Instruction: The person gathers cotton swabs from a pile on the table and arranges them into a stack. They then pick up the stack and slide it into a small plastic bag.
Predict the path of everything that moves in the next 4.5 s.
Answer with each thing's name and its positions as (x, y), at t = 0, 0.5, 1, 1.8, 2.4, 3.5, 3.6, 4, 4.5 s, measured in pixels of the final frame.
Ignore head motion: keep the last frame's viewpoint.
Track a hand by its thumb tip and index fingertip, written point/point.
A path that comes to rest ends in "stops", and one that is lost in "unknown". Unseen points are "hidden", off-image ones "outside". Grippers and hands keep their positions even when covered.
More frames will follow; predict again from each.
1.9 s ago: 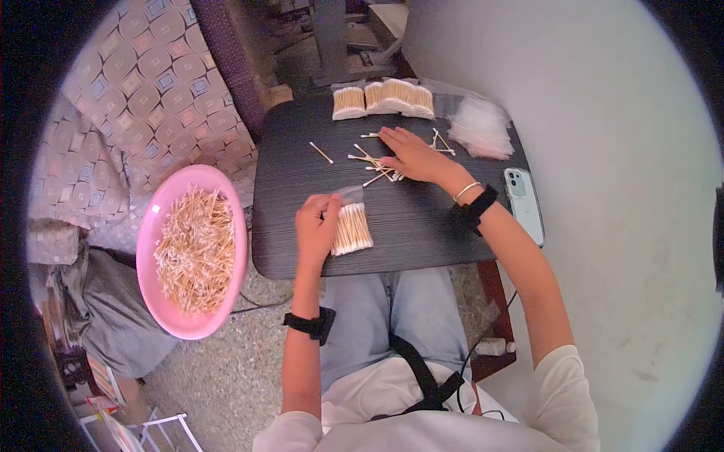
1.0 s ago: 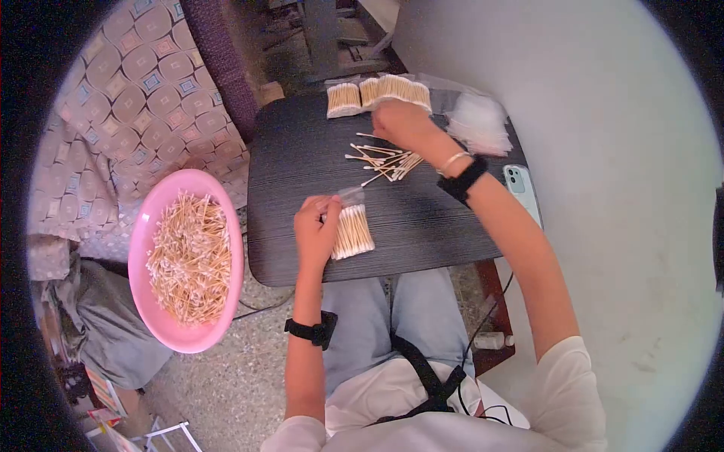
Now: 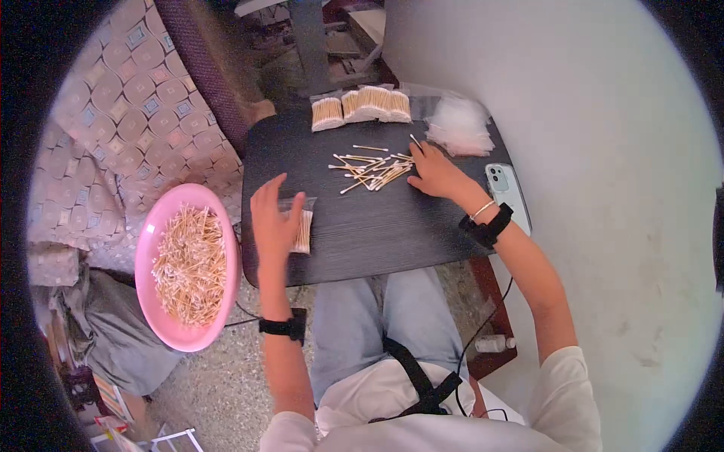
bunch of loose cotton swabs: (374, 171) (379, 183) (384, 192) (372, 193) (385, 194) (387, 193) (388, 194) (393, 191) (395, 190)
left hand: (300, 195)/(287, 179) (386, 194)/(362, 158) (385, 201)/(373, 172) (374, 206)/(372, 194) (373, 203)/(374, 189) (369, 203)/(367, 182) (369, 204)/(368, 184) (370, 204)/(371, 188) (386, 211)/(379, 180)
right hand: (411, 179)/(412, 144) (416, 199)/(400, 174) (406, 202)/(384, 180) (348, 174)/(354, 159) (370, 159)/(362, 150) (367, 176)/(357, 169) (366, 173)/(358, 169) (395, 157)/(397, 151) (413, 187)/(400, 163)

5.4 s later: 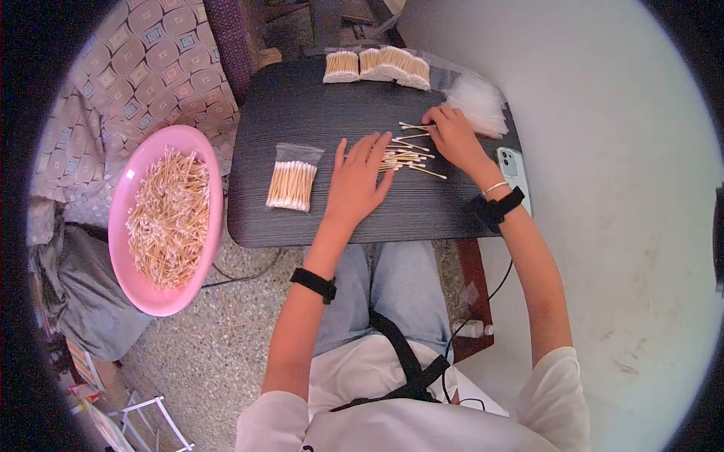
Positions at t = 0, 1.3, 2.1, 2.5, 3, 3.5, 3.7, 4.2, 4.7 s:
bunch of loose cotton swabs: (402, 156) (406, 156) (387, 154) (388, 162) (395, 169) stops
left hand: (389, 171)/(386, 137) (387, 166)/(396, 143) (385, 152)/(384, 129) (383, 171)/(386, 145) (391, 164)/(393, 148) (392, 163)/(392, 148) (392, 157)/(391, 147) (389, 155)/(387, 150) (388, 152)/(390, 144)
right hand: (429, 127)/(427, 121) (430, 174)/(429, 157) (385, 174)/(395, 136) (396, 173)/(393, 147) (399, 163)/(399, 154) (402, 156)/(401, 150) (401, 159)/(400, 151) (394, 157)/(399, 155) (400, 154)/(399, 151)

